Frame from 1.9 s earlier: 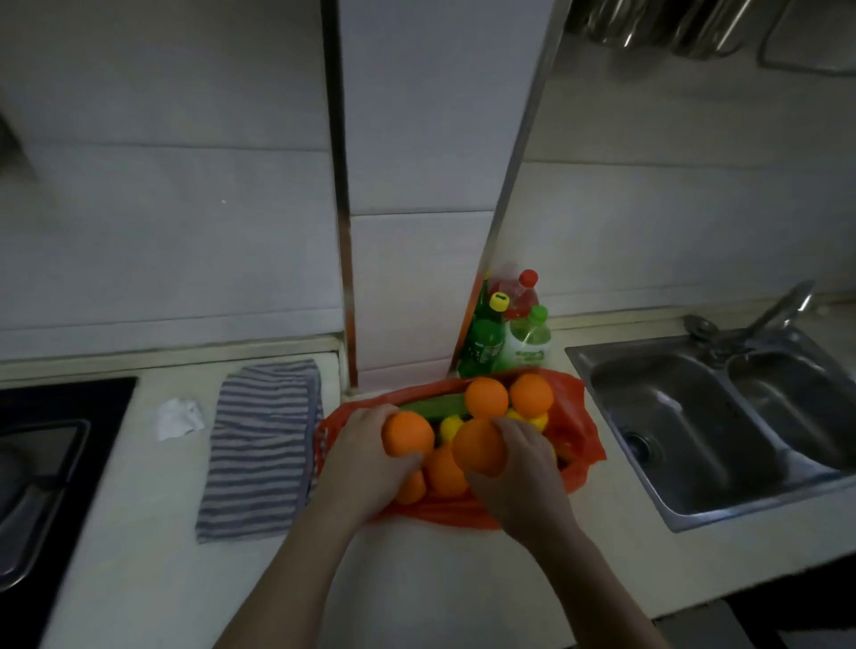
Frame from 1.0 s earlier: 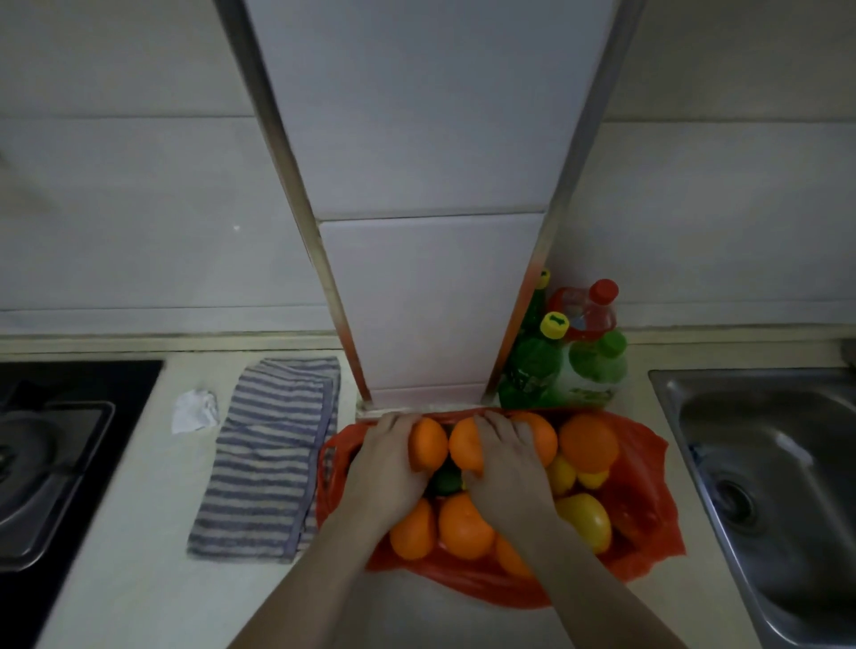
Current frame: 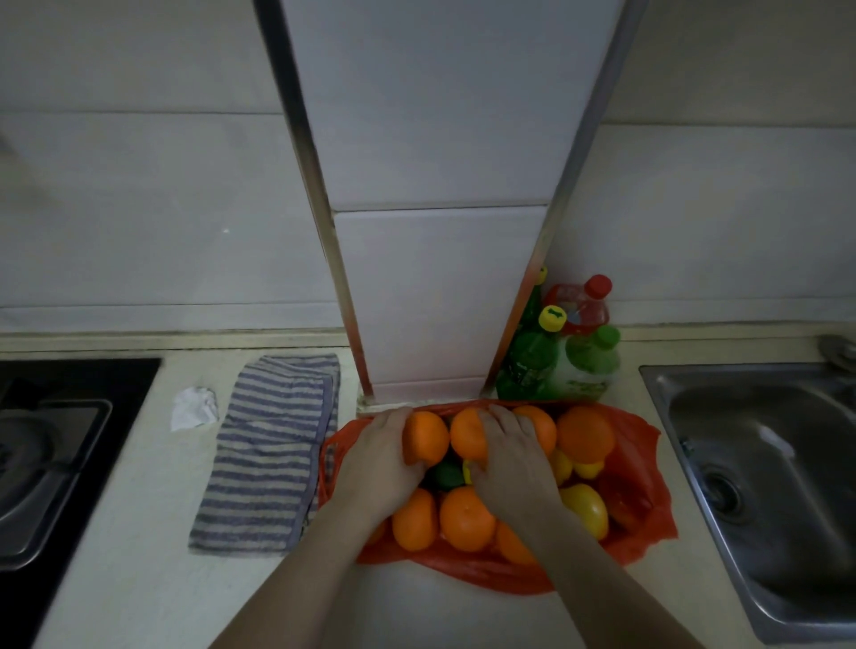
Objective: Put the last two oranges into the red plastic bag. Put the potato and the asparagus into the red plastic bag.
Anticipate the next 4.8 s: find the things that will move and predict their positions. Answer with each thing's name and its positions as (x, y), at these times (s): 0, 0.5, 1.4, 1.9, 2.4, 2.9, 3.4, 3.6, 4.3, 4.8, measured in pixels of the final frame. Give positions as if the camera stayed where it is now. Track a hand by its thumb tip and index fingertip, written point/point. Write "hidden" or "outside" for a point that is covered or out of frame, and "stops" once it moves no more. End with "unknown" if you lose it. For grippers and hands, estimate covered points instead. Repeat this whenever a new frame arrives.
left hand: (427, 454)/(424, 407) (414, 457)/(403, 404) outside/(428, 607) outside outside unknown
right hand: (471, 455)/(481, 403) (463, 460)/(483, 405) outside outside unknown

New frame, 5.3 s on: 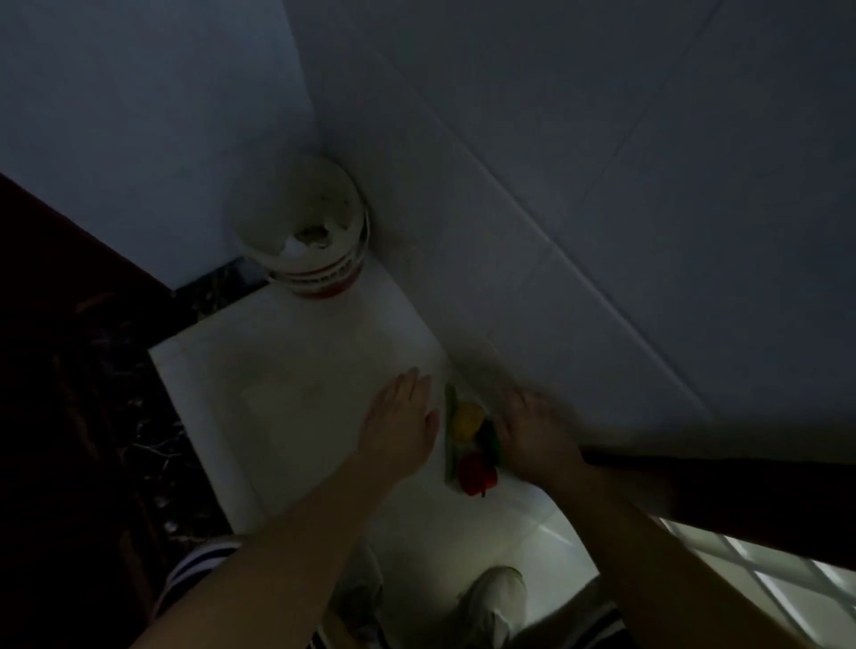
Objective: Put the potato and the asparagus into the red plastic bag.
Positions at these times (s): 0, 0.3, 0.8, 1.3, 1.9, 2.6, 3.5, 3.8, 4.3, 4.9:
yellow-brown potato: (467, 420) (467, 420) (464, 421) (463, 423) (451, 400) (427, 326) hidden hidden hidden hidden
green asparagus spear: (449, 428) (449, 428) (449, 428) (452, 421) (436, 397) (347, 259) hidden hidden hidden hidden
left hand: (435, 411)/(423, 375) (438, 425)/(427, 394) (457, 440)/(439, 411) (454, 442)/(448, 435) (437, 419)/(439, 406) (374, 338)/(367, 305) unknown
right hand: (496, 412)/(504, 401) (471, 417)/(480, 393) (460, 430)/(472, 393) (459, 437)/(469, 398) (448, 417)/(463, 378) (420, 357)/(441, 278) unknown

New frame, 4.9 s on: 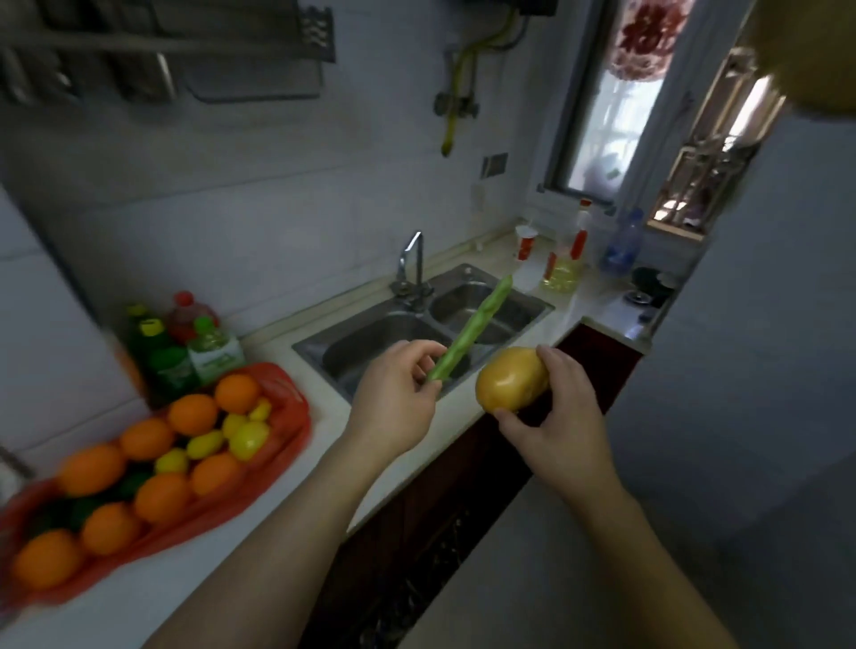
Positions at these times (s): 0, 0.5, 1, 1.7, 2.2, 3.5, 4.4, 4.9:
yellow-brown potato: (511, 380) (238, 390) (205, 390) (203, 418) (211, 428) stops
green asparagus spear: (471, 332) (170, 359) (144, 387) (163, 441) (171, 447) (157, 465) stops
left hand: (438, 382)/(448, 352) (145, 405)/(156, 378) (101, 428)/(120, 402) (126, 467)/(146, 450) (141, 471)/(158, 456) (132, 433)/(118, 409) (50, 408)/(62, 376) (119, 406)/(137, 358)
right hand: (494, 409)/(535, 344) (207, 429)/(248, 352) (187, 414)/(215, 354) (187, 432)/(207, 386) (193, 439)/(216, 394) (186, 413)/(202, 371) (135, 398)/(158, 366) (210, 421)/(240, 380)

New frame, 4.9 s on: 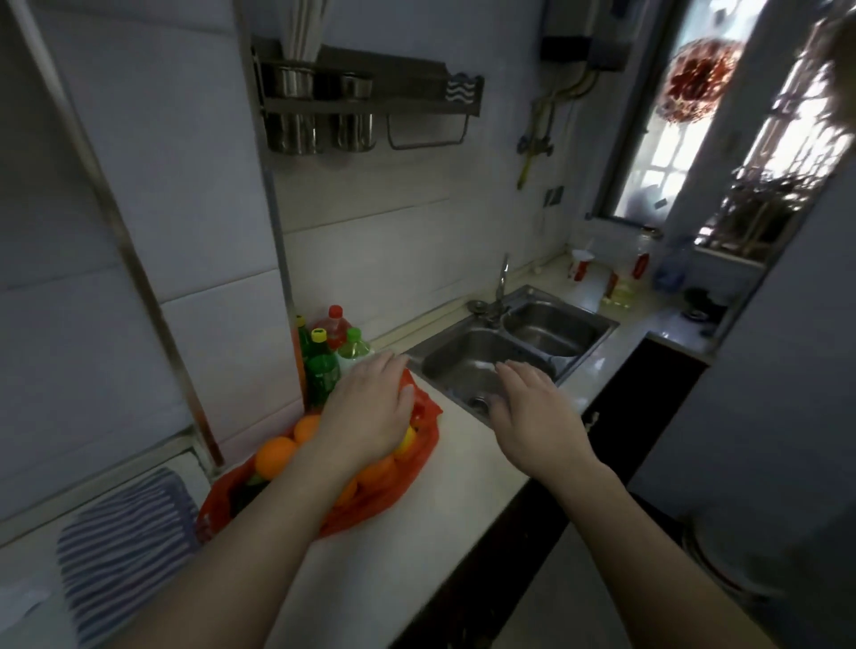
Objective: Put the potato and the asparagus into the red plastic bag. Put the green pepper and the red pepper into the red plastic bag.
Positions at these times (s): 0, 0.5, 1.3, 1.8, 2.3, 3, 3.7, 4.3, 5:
left hand: (412, 382)/(408, 347) (636, 441)/(620, 400) outside outside outside outside outside outside outside
right hand: (492, 391)/(497, 362) (775, 481)/(772, 433) outside outside outside outside outside outside outside

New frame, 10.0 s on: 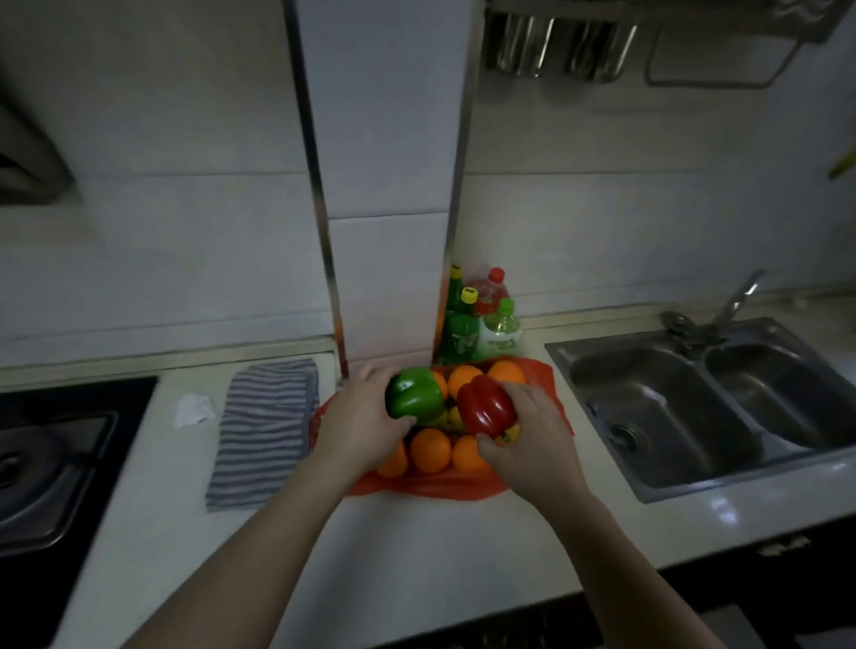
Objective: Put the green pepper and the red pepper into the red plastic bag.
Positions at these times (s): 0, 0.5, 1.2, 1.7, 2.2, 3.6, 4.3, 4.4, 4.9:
green bell pepper: (415, 396) (388, 392) (385, 418) (395, 422) (398, 423) (393, 418) (380, 420) stops
red bell pepper: (486, 405) (449, 386) (435, 409) stops
left hand: (414, 419)/(404, 365) (389, 406)/(378, 366) (383, 427)/(375, 390) (396, 427)/(383, 387) (398, 429)/(387, 384) (400, 423)/(387, 381) (372, 428)/(357, 380) (363, 430)/(353, 382) (314, 445)/(317, 421)
right hand: (478, 433)/(500, 374) (451, 405)/(451, 364) (441, 426)/(436, 382) (445, 422)/(437, 383) (449, 422)/(438, 380) (449, 417)/(443, 372) (433, 413)/(433, 366) (428, 416)/(428, 370) (407, 464)/(412, 428)

